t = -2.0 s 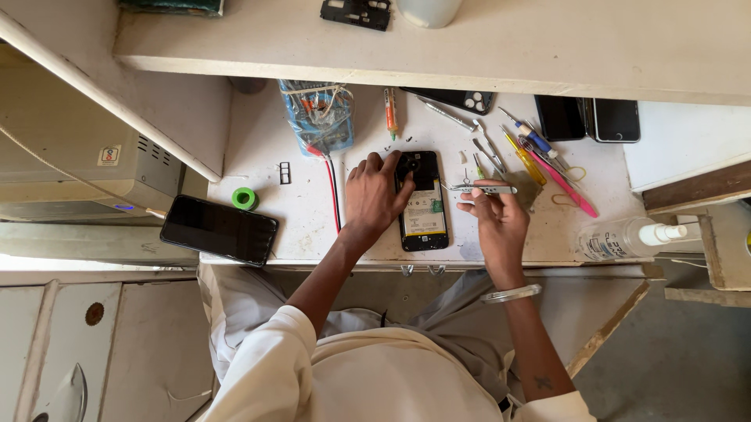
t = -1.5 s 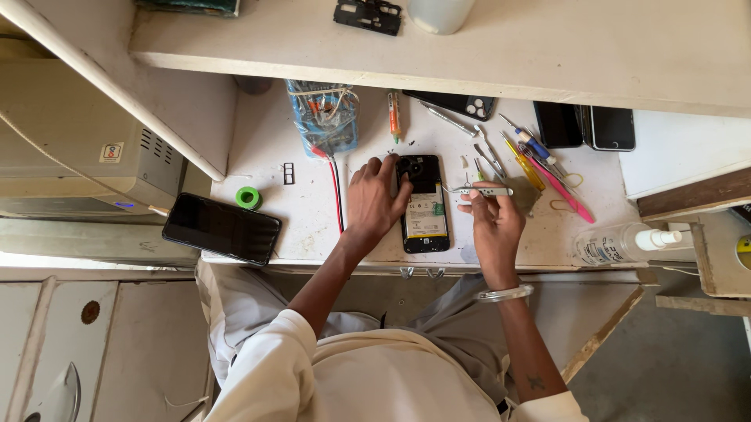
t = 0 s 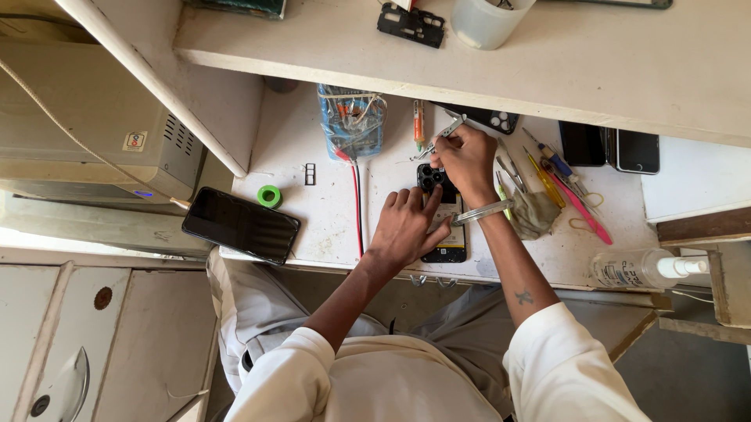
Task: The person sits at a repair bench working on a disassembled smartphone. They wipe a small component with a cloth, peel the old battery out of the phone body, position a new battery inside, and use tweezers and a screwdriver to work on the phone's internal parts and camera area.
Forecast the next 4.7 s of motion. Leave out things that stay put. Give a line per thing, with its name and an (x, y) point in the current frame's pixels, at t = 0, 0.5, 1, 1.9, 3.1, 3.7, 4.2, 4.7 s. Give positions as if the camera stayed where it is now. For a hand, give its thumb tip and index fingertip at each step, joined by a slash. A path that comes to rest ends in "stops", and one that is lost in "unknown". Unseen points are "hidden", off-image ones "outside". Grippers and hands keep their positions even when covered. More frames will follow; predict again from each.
curved metal tweezers: (440, 138) (435, 131) (519, 171) (493, 193) (491, 198) (489, 195) (494, 196) (491, 188)
right hand: (433, 133)/(431, 136) (428, 126)/(428, 138) (502, 168)/(501, 167) (483, 195)/(483, 192) (482, 199)/(483, 194) (480, 198)/(483, 192) (485, 199)/(488, 193) (482, 189)/(484, 182)

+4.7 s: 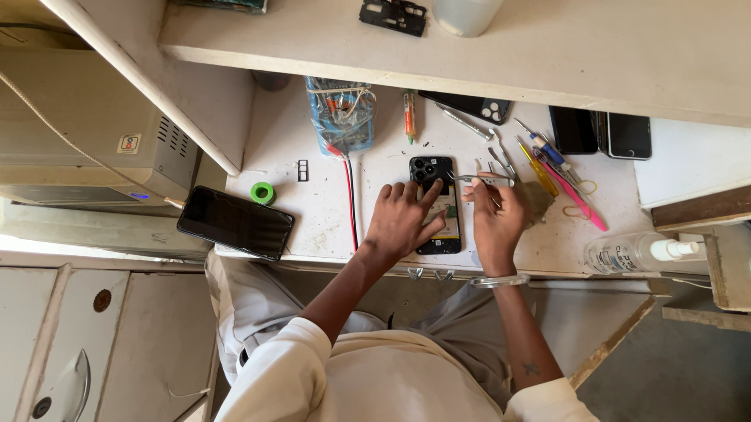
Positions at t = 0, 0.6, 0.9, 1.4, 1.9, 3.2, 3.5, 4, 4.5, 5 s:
curved metal tweezers: (485, 179) (428, 136) (427, 135) (427, 133) (429, 137) (493, 175) (484, 173) (476, 176) (471, 178) (473, 182)
left hand: (442, 214)/(436, 179) (445, 216)/(435, 188) (446, 217)/(436, 190) (448, 219)/(434, 194) (448, 219)/(436, 192) (441, 212)/(425, 190) (430, 206)/(417, 202) stops
right hand: (476, 181)/(478, 174) (423, 142)/(422, 142) (420, 139)/(425, 145) (418, 137)/(422, 143) (422, 136)/(427, 145) (483, 177)/(486, 171) (479, 176)/(479, 165) (473, 178)/(472, 169) (468, 179)/(468, 169) (468, 183)/(468, 173)

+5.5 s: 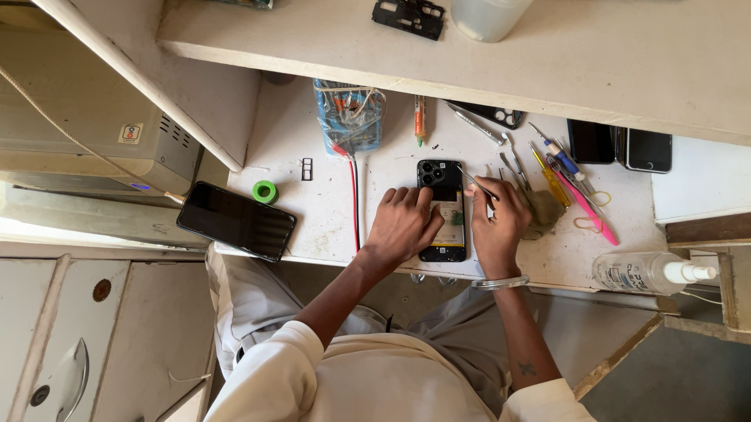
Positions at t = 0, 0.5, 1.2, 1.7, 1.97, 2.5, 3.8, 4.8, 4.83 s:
curved metal tweezers: (481, 186) (498, 173) (497, 157) (503, 159) (492, 169) (485, 179) (487, 163) (486, 155) (486, 155)
right hand: (477, 188)/(477, 178) (489, 173)/(491, 164) (488, 158)/(485, 155) (495, 159)/(492, 156) (484, 171)/(486, 163) (481, 181)/(481, 171) (481, 166)/(481, 163) (480, 159)/(478, 155) (480, 159)/(478, 155)

